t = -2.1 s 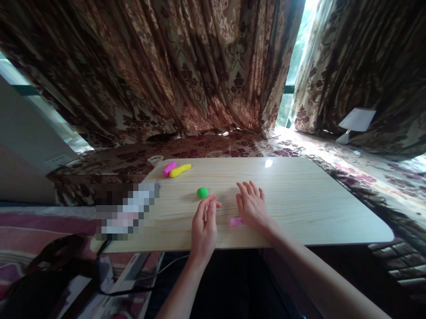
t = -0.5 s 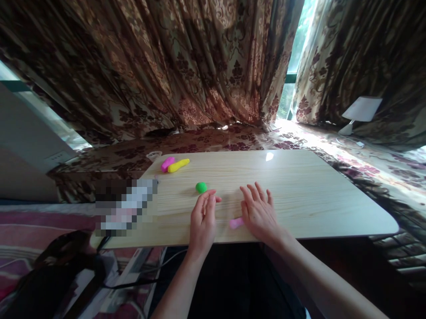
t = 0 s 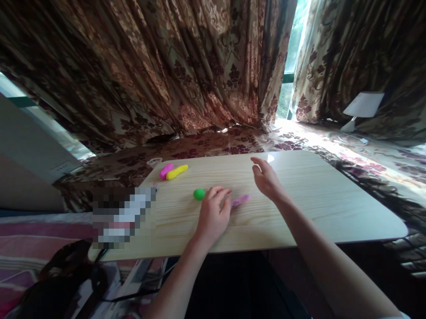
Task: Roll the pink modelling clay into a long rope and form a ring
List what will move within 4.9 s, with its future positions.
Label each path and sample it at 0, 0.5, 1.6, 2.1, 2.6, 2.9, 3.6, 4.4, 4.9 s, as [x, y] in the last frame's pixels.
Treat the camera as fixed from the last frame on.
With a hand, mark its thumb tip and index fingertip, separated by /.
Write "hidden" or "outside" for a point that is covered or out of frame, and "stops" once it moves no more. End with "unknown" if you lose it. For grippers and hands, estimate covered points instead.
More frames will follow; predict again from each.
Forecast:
light pink modelling clay rope: [238, 201] [240, 206] [227, 216] [229, 211] [226, 215] [222, 208] [235, 211] [239, 213] [235, 217]
left hand: [230, 198]/[231, 193] [241, 210]/[244, 203] [233, 216]/[236, 215] [232, 215]/[234, 221] [231, 215]/[233, 210] [219, 209]/[221, 200] [230, 215]/[231, 205] [229, 213]/[235, 208] [236, 218]/[239, 217]
right hand: [254, 169]/[249, 162] [253, 203]/[246, 197] [201, 180]/[205, 173] [201, 178]/[205, 171] [212, 168]/[209, 165] [233, 213]/[226, 197] [240, 215]/[235, 210] [241, 219]/[236, 211] [242, 219]/[235, 215]

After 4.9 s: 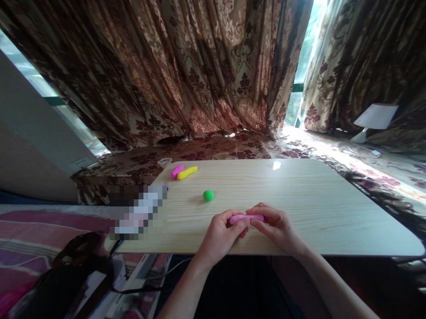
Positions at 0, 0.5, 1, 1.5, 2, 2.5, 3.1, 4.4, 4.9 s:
light pink modelling clay rope: [247, 218] [249, 217] [248, 216] [249, 216] [248, 221] [245, 229] [240, 219] hidden [258, 230]
left hand: [248, 219]/[250, 219] [240, 217]/[244, 212] [243, 219]/[244, 210] [238, 213]/[243, 212] [245, 222]/[247, 217] [235, 221]/[238, 213] [206, 215]/[210, 207] [197, 210]/[201, 202] [195, 208]/[199, 200]
right hand: [254, 221]/[247, 216] [256, 219]/[249, 213] [253, 221]/[247, 214] [260, 221]/[252, 213] [261, 221]/[255, 213] [246, 198]/[243, 186] [237, 195]/[234, 186] [217, 221]/[220, 201] [215, 243]/[214, 215]

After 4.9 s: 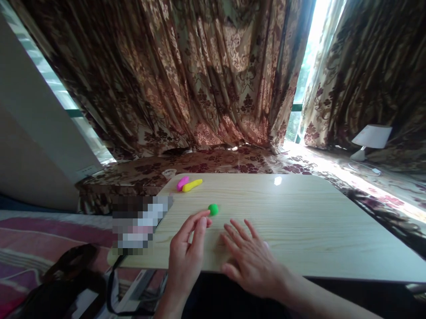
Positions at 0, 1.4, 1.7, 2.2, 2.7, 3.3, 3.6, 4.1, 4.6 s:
light pink modelling clay rope: [265, 245] [242, 256] [250, 228] [249, 225] [248, 226] [245, 229] [245, 231] [244, 225] [242, 225]
left hand: [206, 221]/[209, 213] [232, 217]/[236, 214] [230, 215]/[233, 212] [251, 225]/[253, 220] [252, 230]/[255, 229] [250, 231]/[252, 233] [250, 233]/[251, 230] [246, 233]/[245, 220] [247, 228]/[249, 219]
right hand: [222, 258]/[221, 229] [246, 252]/[244, 251] [252, 232]/[249, 232] [255, 197]/[248, 192] [240, 192]/[233, 185] [236, 192]/[229, 186] [238, 192]/[231, 188] [244, 195]/[235, 191] [255, 225]/[247, 216]

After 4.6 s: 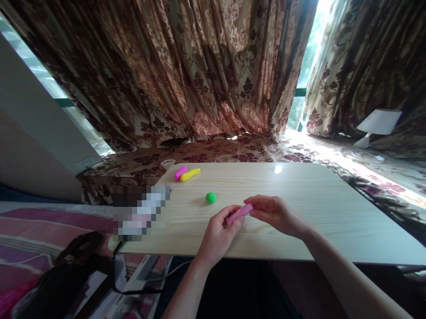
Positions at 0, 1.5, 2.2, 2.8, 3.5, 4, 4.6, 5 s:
light pink modelling clay rope: [239, 214] [247, 219] [249, 221] [241, 231] [238, 218] [238, 230] [248, 231] [255, 231]
left hand: [243, 216]/[246, 208] [238, 221]/[242, 215] [244, 223]/[247, 222] [220, 211]/[224, 205] [211, 207]/[217, 200] [209, 207]/[214, 201] [216, 206]/[221, 200] [206, 204]/[211, 199]
right hand: [252, 213]/[244, 205] [255, 222]/[251, 218] [262, 223]/[251, 220] [245, 247]/[235, 225] [236, 236]/[235, 211] [237, 258]/[234, 224] [235, 261]/[231, 227] [233, 261]/[230, 227]

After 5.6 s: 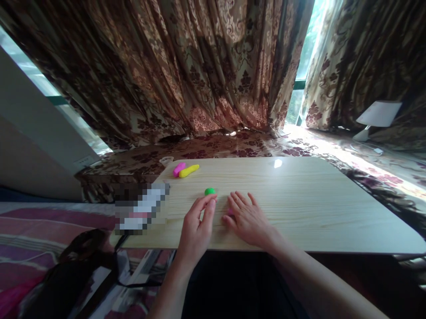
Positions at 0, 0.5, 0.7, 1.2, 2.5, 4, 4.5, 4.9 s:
light pink modelling clay rope: [231, 212] [231, 215] [231, 216] [230, 219] [230, 220] [232, 222] [246, 229] [233, 228]
right hand: [226, 227]/[229, 204] [225, 229]/[229, 206] [228, 251]/[226, 220] [228, 239]/[228, 213] [228, 239]/[228, 213] [230, 239]/[229, 213] [232, 256]/[228, 223] [231, 248]/[229, 219]

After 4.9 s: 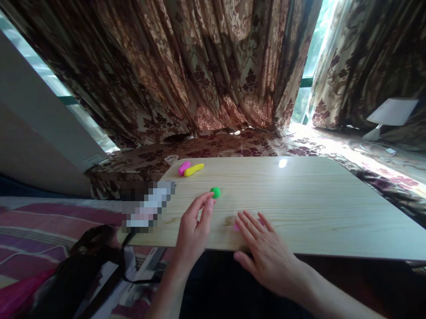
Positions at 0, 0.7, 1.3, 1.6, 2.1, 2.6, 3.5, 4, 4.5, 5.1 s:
light pink modelling clay rope: [238, 227] [246, 208] [250, 214] [253, 216] [252, 224] [251, 228] [249, 234] [251, 235] stops
left hand: [215, 201]/[217, 193] [242, 210]/[246, 201] [239, 220]/[238, 211] [241, 222]/[242, 217] [255, 231]/[259, 219] [255, 234]/[259, 224] [253, 239]/[255, 241] [255, 237]/[256, 246] [262, 243]/[265, 229] [259, 241]/[265, 241]
right hand: [236, 247]/[234, 217] [264, 216]/[254, 202] [267, 219]/[261, 209] [269, 221]/[262, 210] [265, 228]/[258, 216] [265, 235]/[258, 221] [270, 237]/[260, 226] [271, 236]/[260, 223] [271, 240]/[260, 226] [273, 238]/[265, 233]

